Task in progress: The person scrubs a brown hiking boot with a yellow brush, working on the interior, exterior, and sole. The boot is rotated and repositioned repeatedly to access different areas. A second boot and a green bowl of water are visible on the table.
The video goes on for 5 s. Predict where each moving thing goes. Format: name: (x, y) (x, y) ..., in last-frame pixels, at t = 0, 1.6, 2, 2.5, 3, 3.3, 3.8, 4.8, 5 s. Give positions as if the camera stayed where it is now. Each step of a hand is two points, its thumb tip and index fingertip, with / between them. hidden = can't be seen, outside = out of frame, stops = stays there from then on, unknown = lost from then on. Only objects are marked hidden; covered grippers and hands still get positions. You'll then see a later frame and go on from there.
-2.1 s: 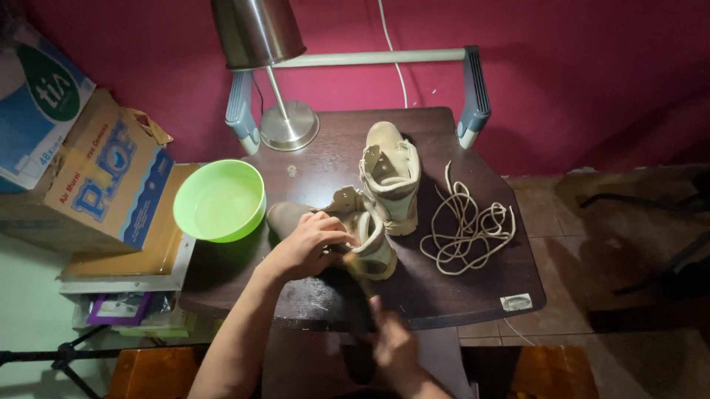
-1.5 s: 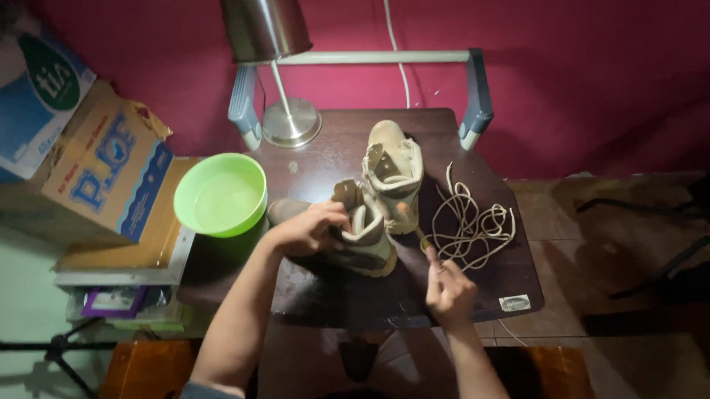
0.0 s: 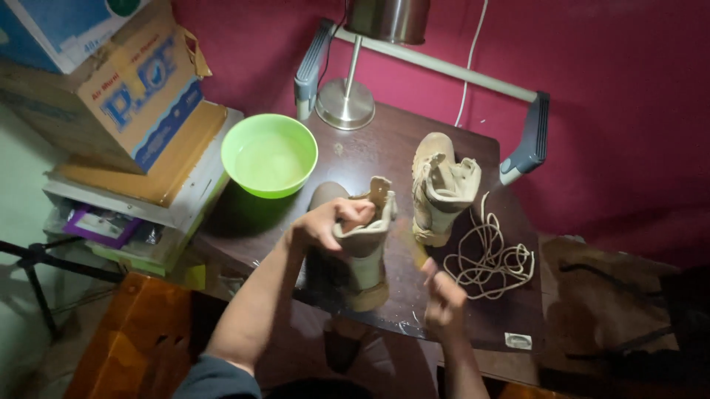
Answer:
brown hiking boot: (353, 246) (307, 241) (301, 234) (302, 231) (302, 233) (307, 241) (363, 255) (384, 261) (376, 252)
yellow brush: (418, 250) (353, 242) (324, 259) (367, 245) (374, 233) (391, 237) (401, 256) (489, 262) (450, 286)
left hand: (341, 252)/(340, 231) (339, 237)/(317, 198) (329, 259)/(316, 211) (322, 258)/(330, 217) (301, 266)/(319, 236) (292, 264)/(309, 239) (325, 239)/(331, 211) (395, 295)/(398, 282) (363, 295)/(377, 275)
right hand: (431, 279)/(437, 299) (362, 302)/(358, 266) (354, 303)/(348, 274) (373, 294)/(372, 267) (383, 287)/(377, 255) (398, 286)/(396, 256) (410, 303)/(412, 277) (488, 317)/(492, 292) (464, 340)/(458, 310)

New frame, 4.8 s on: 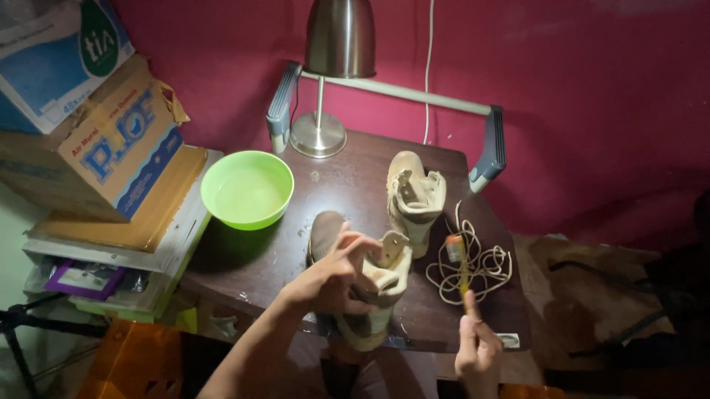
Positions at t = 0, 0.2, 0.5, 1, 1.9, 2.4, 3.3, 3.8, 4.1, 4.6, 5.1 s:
brown hiking boot: (361, 279) (353, 271) (339, 267) (338, 266) (326, 284) (318, 288) (322, 292) (328, 289) (329, 284) (329, 276) (327, 281)
yellow brush: (461, 269) (429, 297) (400, 300) (395, 295) (380, 287) (360, 273) (355, 271) (361, 268) (385, 252) (401, 243) (394, 238)
left hand: (374, 311)/(376, 298) (346, 316)/(354, 294) (327, 307)/(332, 293) (363, 312)/(314, 268) (316, 329)/(325, 297) (316, 330)/(330, 309) (328, 378)/(332, 321) (328, 341)/(340, 319) (329, 347)/(341, 319) (333, 323)/(322, 295) (321, 321)/(318, 298)
right hand: (468, 322)/(468, 297) (448, 348)/(439, 319) (428, 357)/(413, 321) (420, 333)/(408, 321) (424, 330)/(397, 298) (395, 332)/(373, 294) (379, 333)/(367, 285) (381, 333)/(369, 289) (404, 315)/(390, 276) (420, 294)/(415, 267) (410, 284)/(404, 259)

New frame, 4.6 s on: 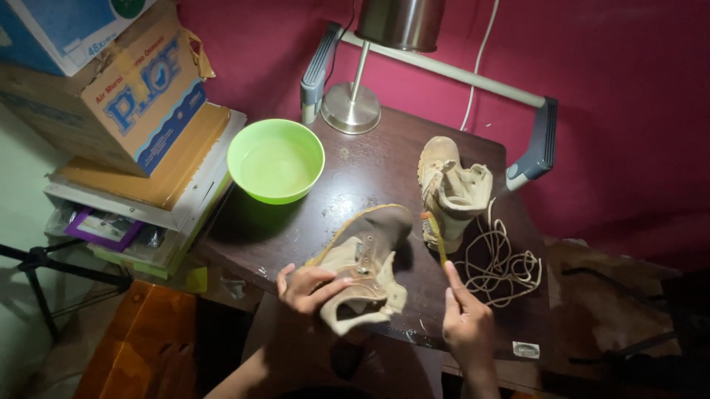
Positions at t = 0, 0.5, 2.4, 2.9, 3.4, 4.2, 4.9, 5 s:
brown hiking boot: (361, 266) (357, 271) (336, 252) (350, 249) (347, 253) (354, 253) (356, 259) (352, 259)
yellow brush: (437, 238) (427, 231) hidden hidden hidden (405, 248) (389, 264) (409, 263)
left hand: (360, 317)/(352, 286) (348, 312)/(346, 288) (305, 279)/(311, 269) (321, 270)/(317, 274) (314, 271)/(312, 277) (319, 277)/(324, 284) (312, 283)/(319, 291) (317, 282)/(321, 281)
right hand: (451, 294)/(449, 266) (438, 280)/(435, 254) (393, 363)/(356, 334) unknown

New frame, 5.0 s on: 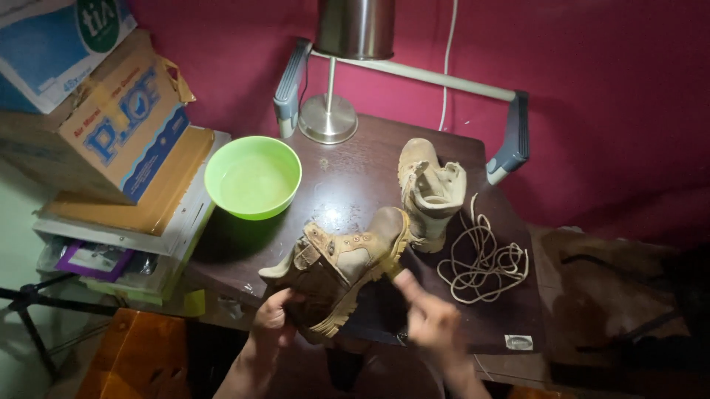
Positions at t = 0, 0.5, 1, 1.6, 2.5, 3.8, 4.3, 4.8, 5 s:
brown hiking boot: (336, 266) (332, 261) (325, 252) (320, 253) (328, 251) (331, 261) stops
yellow brush: (389, 265) (369, 273) (394, 248) (389, 237) (354, 270) (302, 295) (326, 300) (400, 226) (406, 234)
left hand: (303, 291)/(307, 291) (296, 284)/(302, 274) (288, 271)/(300, 264) (286, 273)/(300, 262) (259, 254)/(296, 238) (257, 263)/(289, 242) (250, 255)/(284, 240) (296, 265)/(304, 258) (302, 270)/(311, 259)
right hand: (417, 310)/(400, 277) (406, 321)/(389, 288) (418, 299)/(399, 272) (420, 290)/(400, 261) (398, 324)/(372, 288) (366, 316)/(331, 293) (379, 315)/(361, 297) (425, 275)/(410, 249) (429, 278)/(414, 249)

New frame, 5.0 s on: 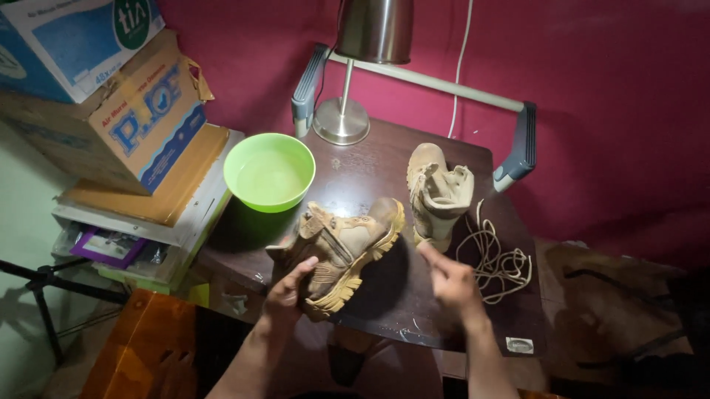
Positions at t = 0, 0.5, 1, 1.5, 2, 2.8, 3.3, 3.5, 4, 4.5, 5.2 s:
brown hiking boot: (338, 253) (322, 261) (315, 266) (318, 266) (317, 271) (341, 294) (338, 294) (343, 295) (339, 298) (335, 301) (333, 304)
yellow brush: (413, 233) (409, 227) (405, 228) (406, 222) (412, 227) (387, 241) (376, 255) (386, 240) (362, 266) (354, 294) (366, 276)
left hand: (311, 264)/(320, 254) (301, 309)/(294, 272) (285, 308)/(281, 276) (290, 285)/(275, 241) (292, 296)/(278, 262) (341, 330)/(362, 335) (341, 330)/(369, 333) (346, 332)/(373, 335) (352, 339)/(371, 334) (355, 342)/(364, 336) (353, 346)/(365, 338)
right hand: (434, 276)/(420, 248) (428, 265)/(421, 242) (422, 263)/(417, 242) (424, 260)/(417, 239) (432, 265)/(423, 243) (417, 284)/(407, 254) (418, 290)/(398, 259) (413, 284)/(397, 256) (391, 322)/(381, 280) (415, 341)/(379, 301) (418, 327)/(388, 290)

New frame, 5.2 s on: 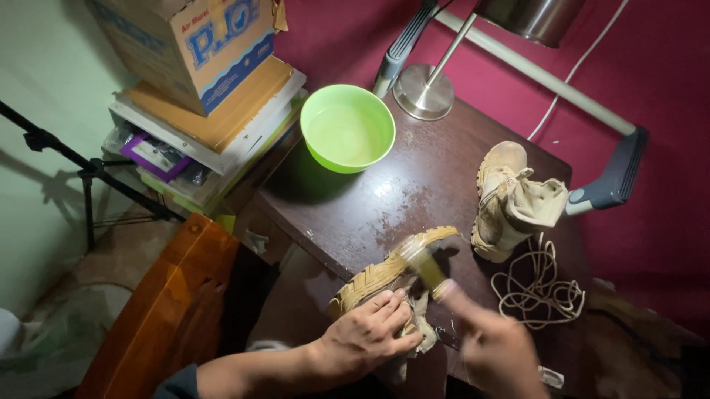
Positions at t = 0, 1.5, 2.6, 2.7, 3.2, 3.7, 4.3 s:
brown hiking boot: (390, 288) (394, 286) (385, 284) (388, 283) (391, 283) (390, 261) (380, 241)
yellow brush: (425, 267) (405, 299) (453, 250) (419, 277) (476, 247) (529, 268) (408, 316)
left hand: (403, 337)/(417, 332) (396, 345)/(415, 328) (398, 336)/(405, 322) (395, 339)/(407, 325) (397, 340)/(406, 326) (374, 276)/(384, 261) (349, 247)/(377, 247)
right hand: (469, 336)/(446, 289) (450, 343)/(427, 316) (486, 328)/(463, 278) (477, 339)/(450, 287) (498, 309)/(482, 269) (529, 318)/(533, 286) (461, 349)/(438, 322)

